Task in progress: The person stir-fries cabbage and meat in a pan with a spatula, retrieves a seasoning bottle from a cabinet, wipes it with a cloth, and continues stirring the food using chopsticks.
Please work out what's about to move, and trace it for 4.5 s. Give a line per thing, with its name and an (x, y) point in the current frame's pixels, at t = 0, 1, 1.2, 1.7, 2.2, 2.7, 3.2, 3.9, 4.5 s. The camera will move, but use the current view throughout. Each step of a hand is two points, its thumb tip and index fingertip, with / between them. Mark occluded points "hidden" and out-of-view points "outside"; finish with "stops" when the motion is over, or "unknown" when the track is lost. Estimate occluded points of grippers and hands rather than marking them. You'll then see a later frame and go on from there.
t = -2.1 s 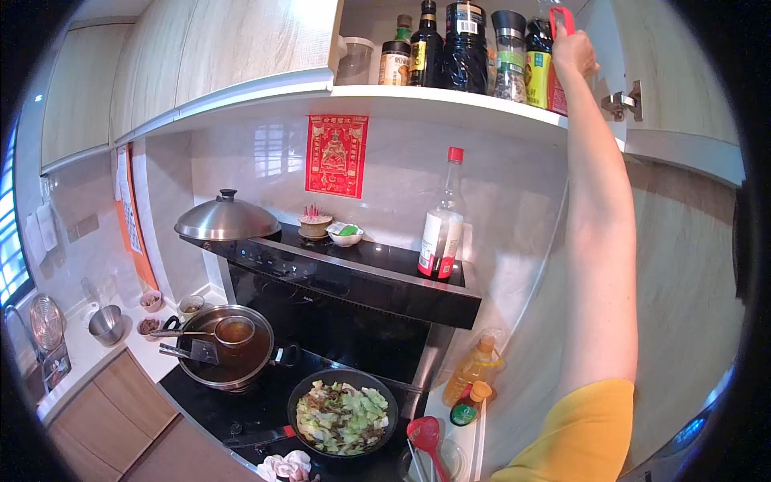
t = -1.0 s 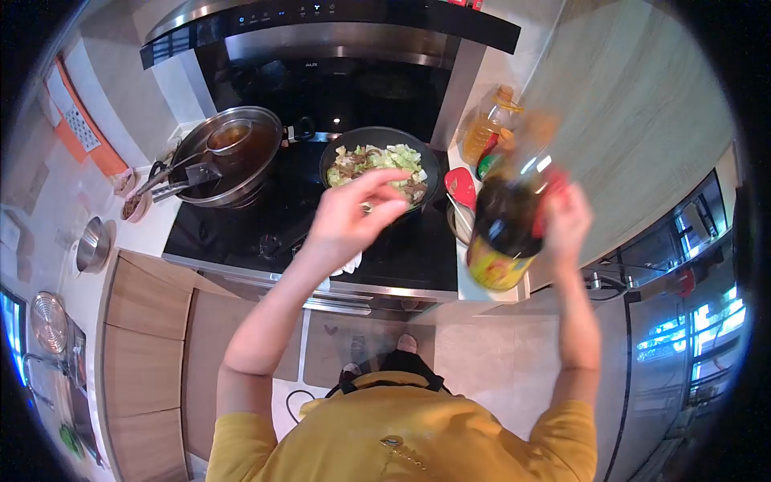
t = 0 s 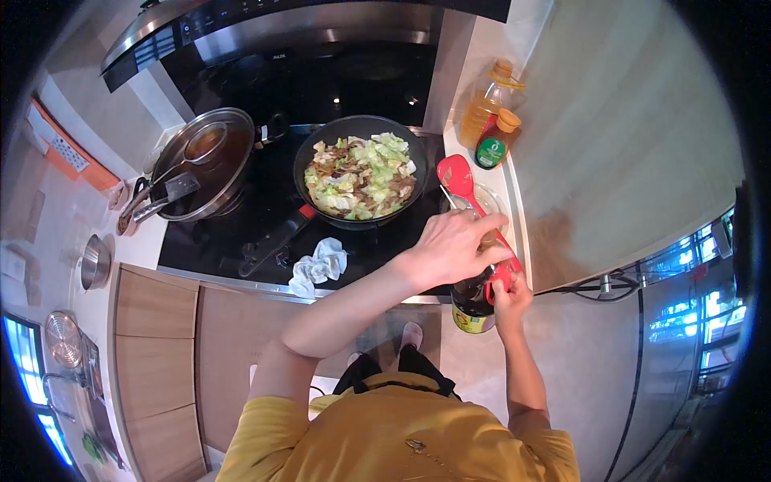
large soy sauce bottle with red handle: (476, 293) (433, 240) (423, 235) (404, 220) (405, 213) (402, 212) (413, 205) (455, 266) (490, 268)
orange bottle cap: (492, 243) hidden hidden hidden hidden hidden hidden (449, 211) (518, 205)
left hand: (496, 248)/(491, 220) (286, 270)/(301, 277) (286, 279)/(300, 284) (285, 285)/(298, 289) (285, 284)/(298, 288) (285, 284)/(298, 285) (297, 277)/(311, 280) (444, 220)/(450, 192) (524, 228)/(534, 205)
right hand: (494, 276)/(498, 276) (419, 210)/(425, 192) (402, 198)/(408, 184) (376, 185)/(382, 171) (377, 174)/(380, 161) (375, 175)/(381, 163) (398, 170)/(401, 160) (468, 263)/(478, 243) (505, 258)/(517, 240)

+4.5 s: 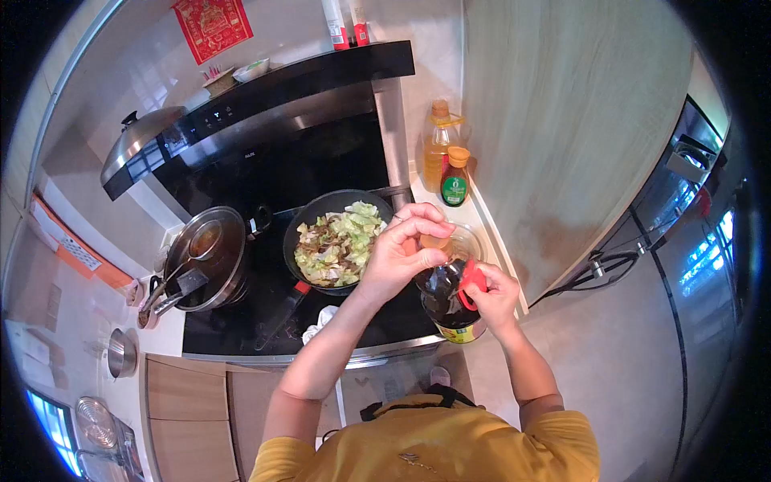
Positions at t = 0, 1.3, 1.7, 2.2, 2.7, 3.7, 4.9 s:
large soy sauce bottle with red handle: (451, 295) (425, 320) (435, 333) (462, 342) (551, 101) hidden hidden
orange bottle cap: (434, 239) (417, 270) (443, 269) (499, 267) hidden hidden hidden
white cloth: (319, 324) (341, 299) (425, 281) (415, 234) (457, 233) outside (377, 125)
left hand: (445, 255)/(448, 234) (344, 308)/(342, 304) (414, 286)/(421, 278) (394, 225)/(421, 219) (480, 232)/(480, 200) outside (412, 112)/(411, 110)
right hand: (462, 283)/(469, 265) (439, 315)/(446, 297) (444, 325)/(450, 308) (500, 320)/(497, 299) (629, 49)/(617, 42) unknown

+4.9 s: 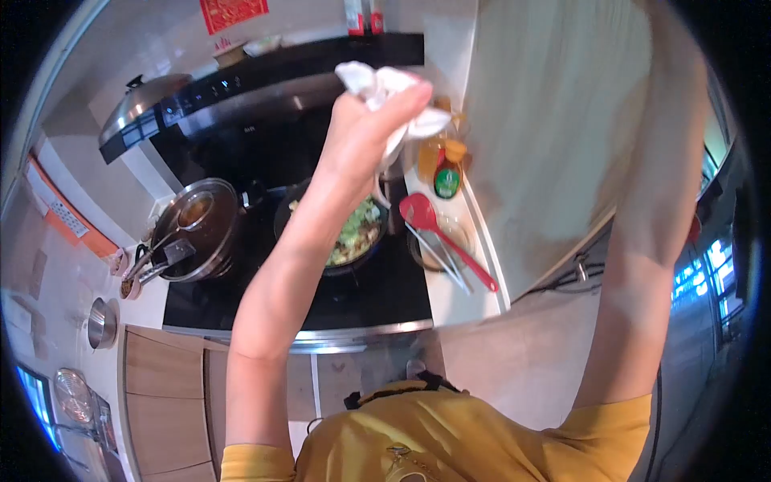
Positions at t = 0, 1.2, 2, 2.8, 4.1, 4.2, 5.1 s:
white cloth: (392, 102) (377, 298) stops
pair of white chopsticks: (438, 257) (423, 281) (456, 266) (446, 261) (316, 199) (307, 219) (373, 185)
left hand: (427, 93)/(425, 93) (426, 292)/(425, 264) (423, 292)/(427, 288) (459, 268)/(460, 254) (260, 309)/(248, 297) (261, 311)/(252, 301) (291, 325)/(278, 320)

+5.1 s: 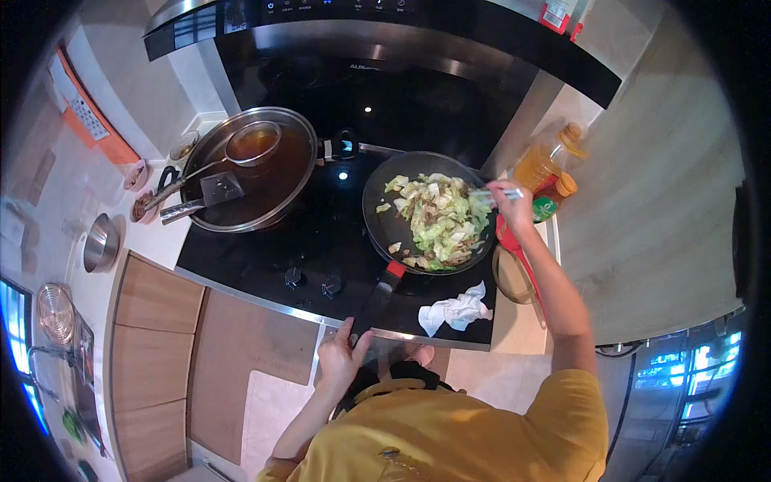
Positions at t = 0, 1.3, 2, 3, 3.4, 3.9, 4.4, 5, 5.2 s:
pair of white chopsticks: (494, 194) (445, 259) (435, 252) (450, 261) (467, 218) (457, 255) (454, 188) (476, 206) (446, 212)
left hand: (369, 334)/(350, 321) (373, 329)/(368, 330) (373, 327)/(370, 332) (379, 331)/(376, 333) (380, 331)/(375, 335) (394, 325)/(392, 324) (386, 326)/(385, 336) (340, 293)/(327, 278) (341, 294)/(327, 279)
right hand: (492, 189)/(488, 188) (448, 264)/(443, 261) (435, 256)/(430, 254) (454, 268)/(448, 264) (470, 219)/(465, 215) (456, 258)/(451, 254) (460, 185)/(455, 181) (477, 205)/(474, 200) (447, 211)/(441, 206)

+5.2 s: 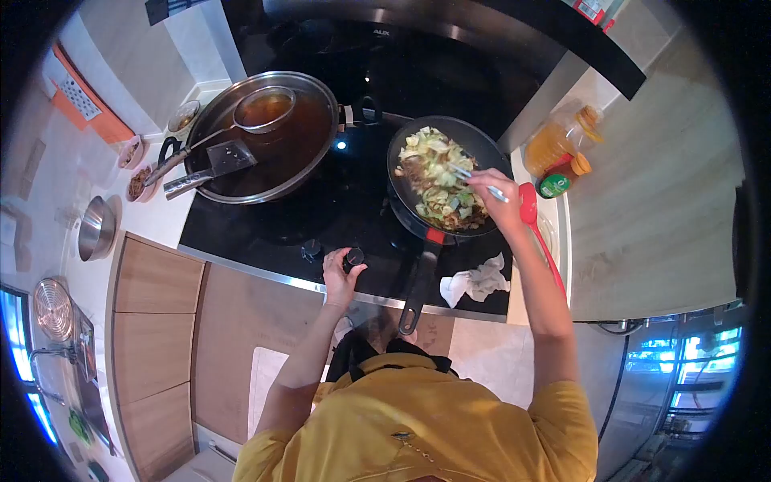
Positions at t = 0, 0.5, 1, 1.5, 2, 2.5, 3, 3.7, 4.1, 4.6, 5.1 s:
pair of white chopsticks: (479, 183) (510, 176) (475, 209) (508, 169) (491, 157) (524, 179) (472, 173) (493, 156) (475, 212) (485, 135) (541, 196)
left hand: (364, 266)/(350, 251) (369, 259)/(347, 256) (364, 258)/(344, 248) (362, 257)/(347, 249) (362, 257)/(347, 249) (361, 257)/(347, 249) (362, 258)/(347, 250) (360, 259)/(345, 250) (362, 258)/(347, 250) (444, 281)/(442, 278) (467, 260)/(463, 264)
right hand: (480, 182)/(475, 177) (512, 174)/(506, 171) (473, 203)/(466, 199) (518, 162)/(514, 158) (498, 150)/(494, 147) (533, 173)/(529, 169) (467, 172)/(462, 167) (488, 153)/(485, 150) (467, 210)/(463, 209) (491, 132)/(487, 130) (540, 188)/(536, 186)

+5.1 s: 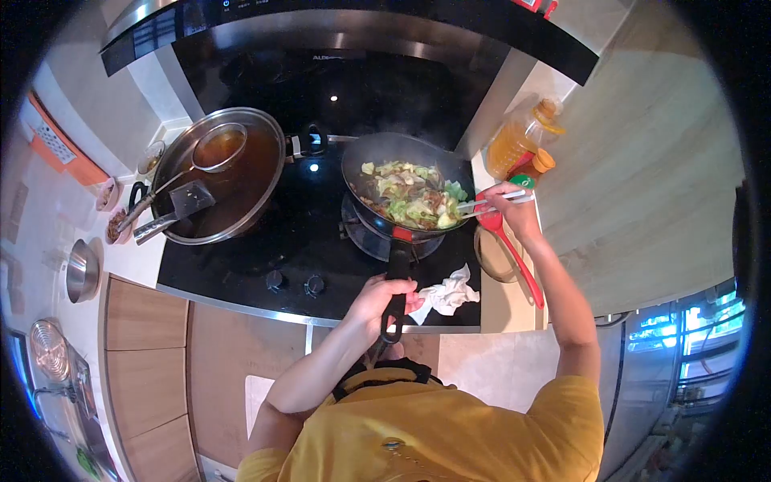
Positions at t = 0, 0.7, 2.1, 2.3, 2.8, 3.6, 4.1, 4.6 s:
black frying pan with cabbage and meat: (407, 184) (395, 198) stops
pair of white chopsticks: (493, 204) (439, 203) (413, 221) (472, 208) (429, 241) (453, 234) (445, 162) (439, 244)
left hand: (413, 281)/(411, 285) (391, 310)/(389, 307) (389, 311)/(388, 308) (389, 311)/(386, 309) (386, 310)/(384, 309) (375, 314)/(374, 310) stops
right hand: (490, 195)/(486, 194) (441, 198)/(438, 195) (412, 226)/(406, 220) (473, 211)/(470, 207) (438, 231)/(431, 228) (460, 237)/(462, 236) (447, 164)/(448, 162) (441, 255)/(445, 252)

